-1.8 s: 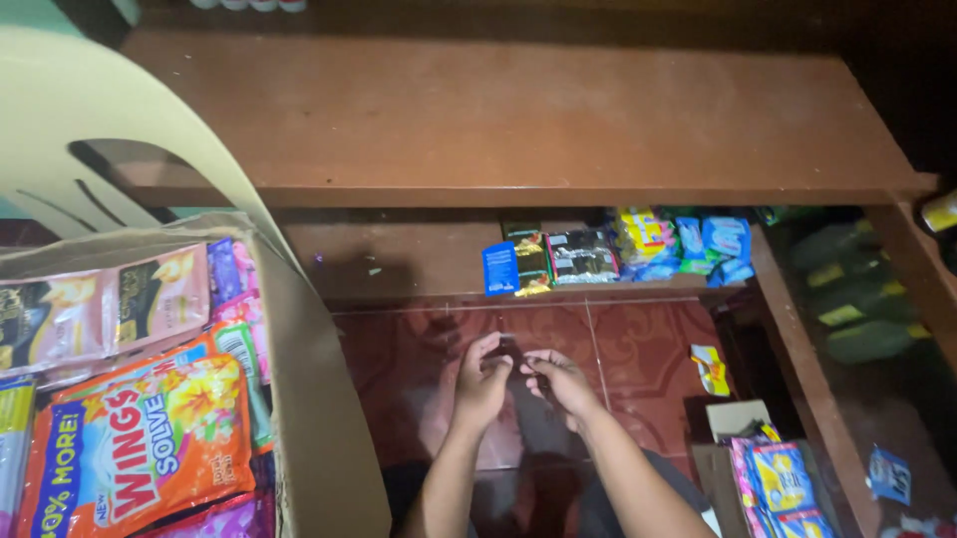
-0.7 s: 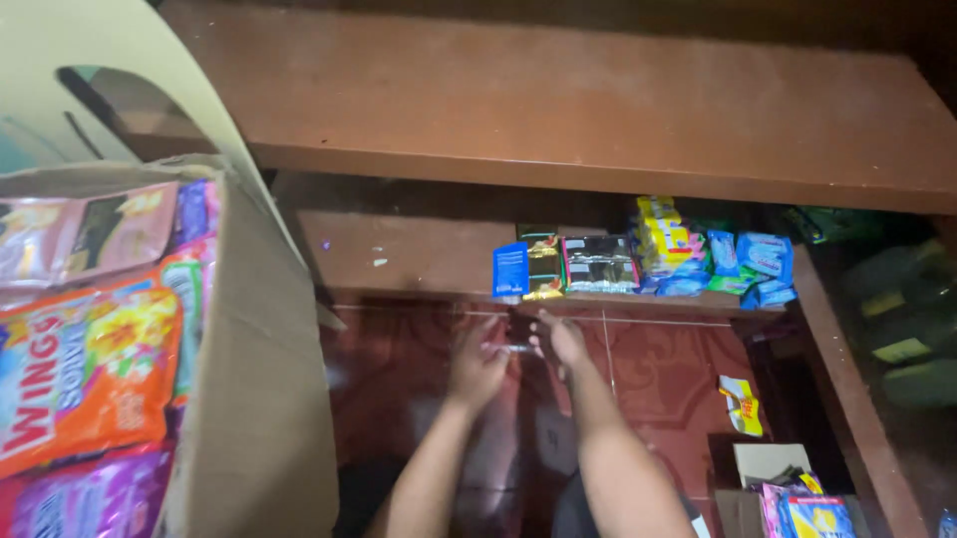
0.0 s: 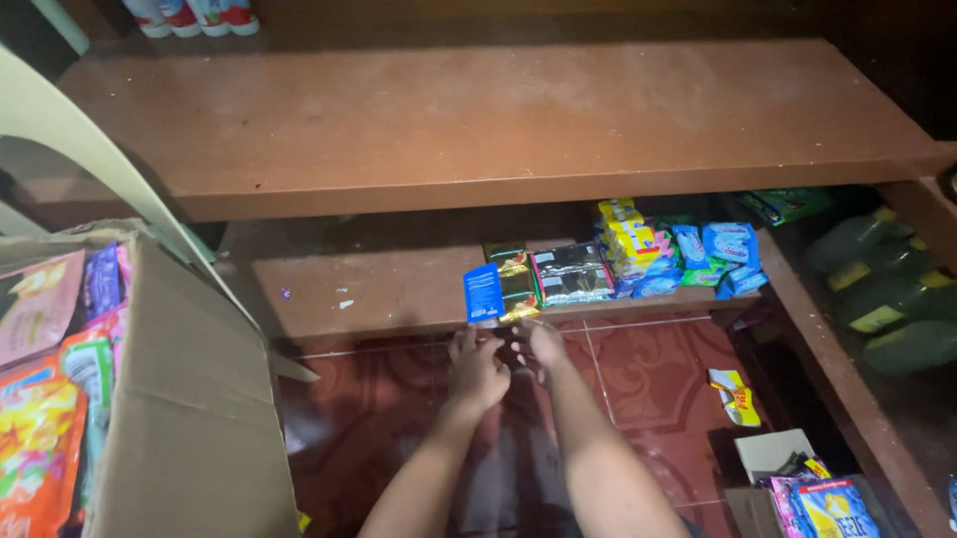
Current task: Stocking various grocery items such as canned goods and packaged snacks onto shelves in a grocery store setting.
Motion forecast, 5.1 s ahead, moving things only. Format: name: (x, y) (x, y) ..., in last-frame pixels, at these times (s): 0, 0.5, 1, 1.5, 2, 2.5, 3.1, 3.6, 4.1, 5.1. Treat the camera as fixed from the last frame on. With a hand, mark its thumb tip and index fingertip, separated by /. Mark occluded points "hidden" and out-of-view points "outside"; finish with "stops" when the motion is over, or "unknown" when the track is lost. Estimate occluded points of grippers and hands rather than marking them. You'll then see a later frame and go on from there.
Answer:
blue sachet: (483, 293) (484, 291) (484, 318) (467, 351) (454, 343) (408, 256) hidden hidden hidden hidden
strip of gold Keratin sachets: (513, 282) (513, 282) (515, 293) (493, 329) (495, 348) (525, 353) hidden hidden outside hidden
left hand: (502, 366)/(501, 340) (493, 366)/(488, 317) (481, 325)/(468, 313) (472, 357)/(478, 336) (491, 349)/(489, 321) (497, 322)/(479, 257) unknown
right hand: (522, 324)/(519, 318) (508, 320)/(520, 299) (519, 324)/(543, 332) (509, 359)/(508, 335) (496, 369)/(486, 341) (543, 378)/(528, 301) unknown

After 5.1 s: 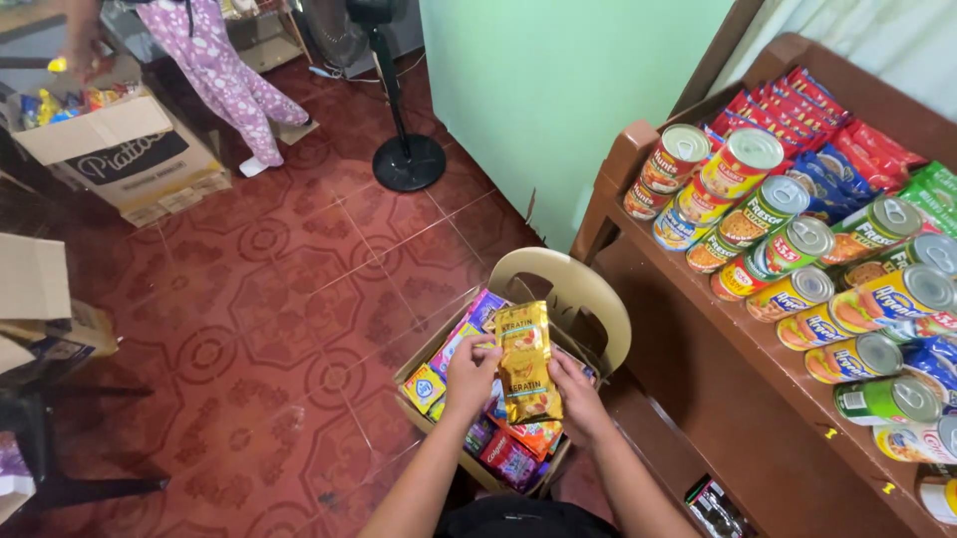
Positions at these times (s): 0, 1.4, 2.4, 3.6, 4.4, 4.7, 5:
strip of gold Keratin sachets: (525, 362) (516, 348) (510, 384) (534, 410) (516, 385) (526, 373) (529, 367)
left hand: (500, 352)/(495, 341) (492, 362)/(494, 317) (504, 372)/(506, 364) (516, 408)/(513, 401) (517, 359)/(516, 355) (515, 347)/(505, 345) (529, 358)/(525, 355)
right hand: (554, 364)/(539, 350) (551, 360)/(550, 336) (531, 378)/(523, 365) (535, 374)/(538, 387) (499, 411)/(515, 342) (537, 355)/(528, 351) (554, 344)/(535, 345)

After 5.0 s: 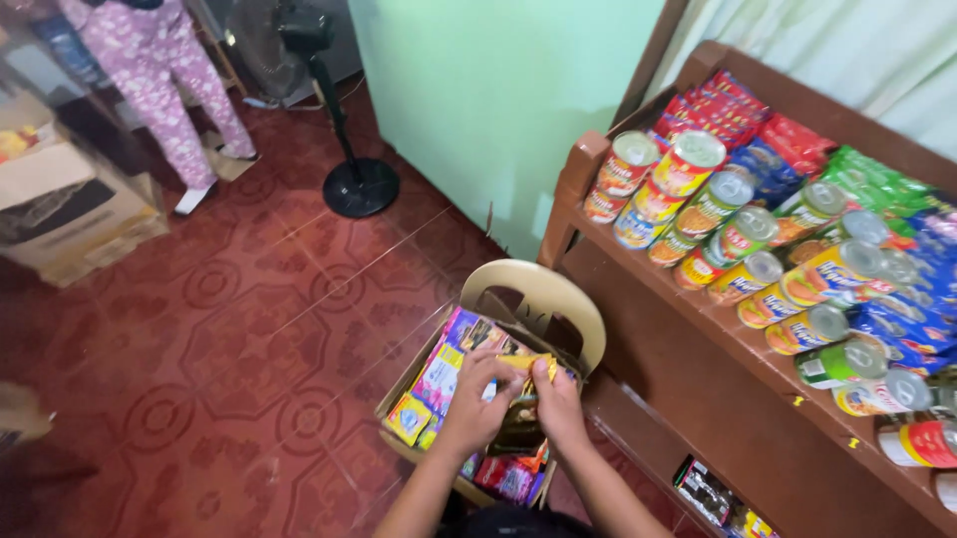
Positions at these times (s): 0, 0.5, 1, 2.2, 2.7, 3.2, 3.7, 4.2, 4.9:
strip of gold Keratin sachets: (522, 392) (541, 397) (551, 383) (559, 340) (555, 319) (508, 324) (432, 315) (438, 313) (492, 332)
left hand: (521, 385)/(517, 382) (523, 349)/(520, 334) (561, 139)/(561, 152) (552, 335)/(565, 338) (534, 338)/(535, 324) (447, 306)/(454, 275) (349, 302)/(407, 263) (420, 273)/(431, 254) (481, 337)/(477, 313)
right hand: (542, 362)/(523, 366) (574, 365)/(556, 372) (581, 363)/(565, 368) (591, 317)/(571, 318) (566, 329)/(562, 315) (565, 319)/(551, 321) (495, 360)/(490, 336) (488, 372)/(477, 357) (504, 341)/(497, 326)

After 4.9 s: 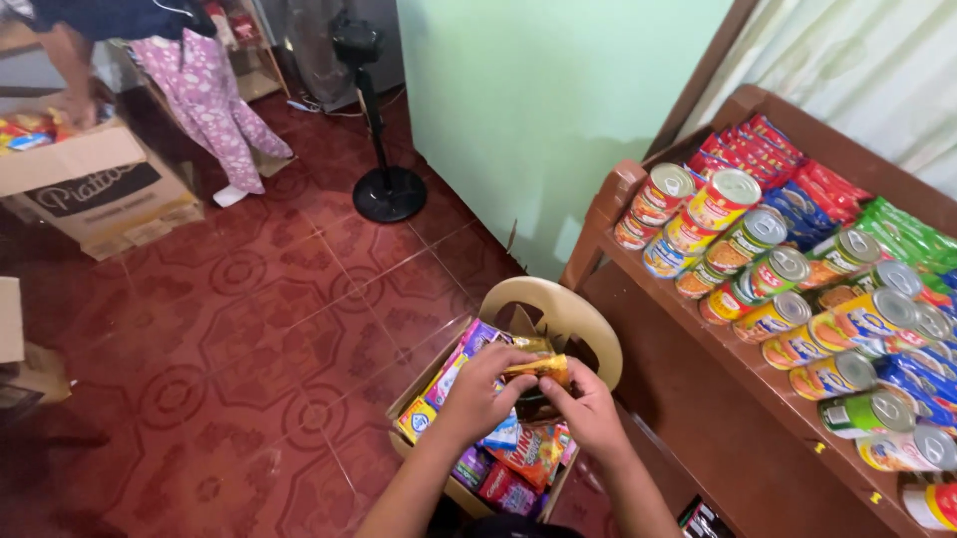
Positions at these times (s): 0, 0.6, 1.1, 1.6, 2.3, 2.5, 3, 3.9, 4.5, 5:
strip of gold Keratin sachets: (537, 374) (549, 383) (548, 373) (550, 348) (579, 387) (577, 398) (574, 394) (568, 400) (645, 387) (592, 430)
left hand: (530, 379)/(528, 355) (543, 382)/(541, 372) (550, 380)/(545, 344) (533, 357)/(543, 348) (560, 366)/(581, 344) (552, 371)/(567, 360) (540, 373)/(562, 360) (560, 374)/(559, 379) (587, 458)/(582, 423) (573, 460)/(564, 449)
right hand: (545, 383)/(538, 367) (564, 381)/(562, 377) (572, 363)/(572, 363) (607, 331)/(595, 330) (598, 366)/(584, 346) (595, 387)/(588, 374) (587, 392)/(580, 376) (581, 377)/(567, 378) (704, 361)/(672, 354) (609, 377)/(595, 387)

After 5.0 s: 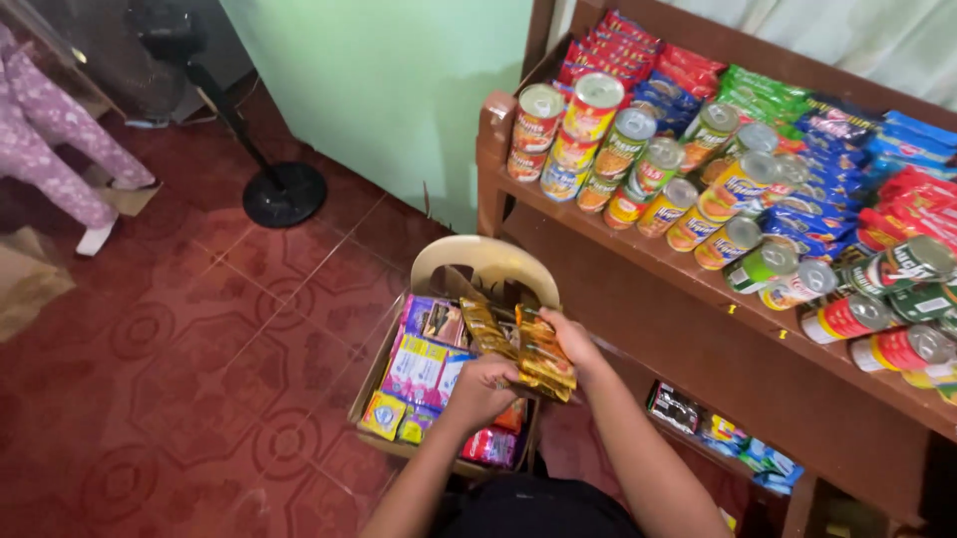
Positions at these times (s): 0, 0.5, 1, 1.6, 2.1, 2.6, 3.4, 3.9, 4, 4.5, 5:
strip of gold Keratin sachets: (541, 356) (518, 352) (524, 372) (494, 348) (484, 345) (479, 342) (497, 344) (504, 350) (506, 354) (503, 361) (496, 342)
left hand: (527, 389)/(516, 382) (517, 384)/(508, 373) (517, 411)/(506, 400) (496, 384)/(497, 404) (465, 381)/(482, 390) (476, 385)/(488, 397) (474, 382)/(486, 390) (474, 394)/(494, 404) (458, 375)/(491, 381) (505, 363)/(500, 354) (496, 359)/(497, 351)
right hand: (547, 302)/(538, 315) (516, 330)/(514, 340) (511, 346)/(505, 352) (499, 321)/(497, 323) (492, 318)/(484, 320) (490, 310)/(480, 311) (504, 310)/(500, 309) (507, 318)/(502, 314) (507, 324)/(502, 317) (508, 362)/(509, 337) (510, 385)/(509, 352)

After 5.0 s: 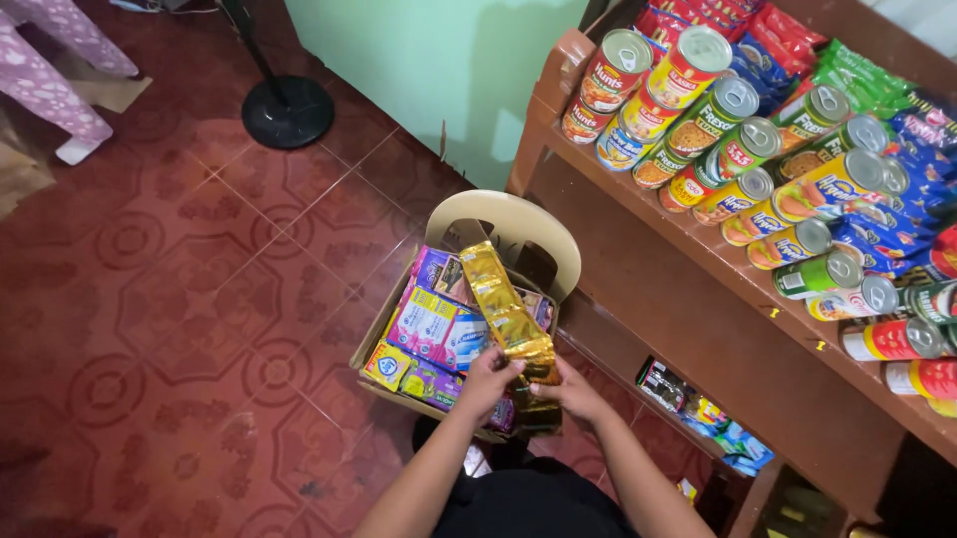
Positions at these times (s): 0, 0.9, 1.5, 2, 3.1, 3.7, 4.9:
strip of gold Keratin sachets: (520, 341) (511, 348) (513, 373) (511, 373) (510, 349) (546, 336) (519, 374)
left hand: (521, 361)/(521, 350) (506, 373)/(505, 347) (503, 369)/(500, 354) (491, 358)/(491, 349) (454, 309)/(459, 301) (434, 352)/(449, 377) (530, 396)/(523, 365)
right hand: (532, 387)/(531, 350) (538, 383)/(514, 368) (524, 392)/(509, 358) (519, 385)/(513, 350) (506, 343)/(501, 328) (578, 294)/(555, 282) (518, 338)/(513, 323)

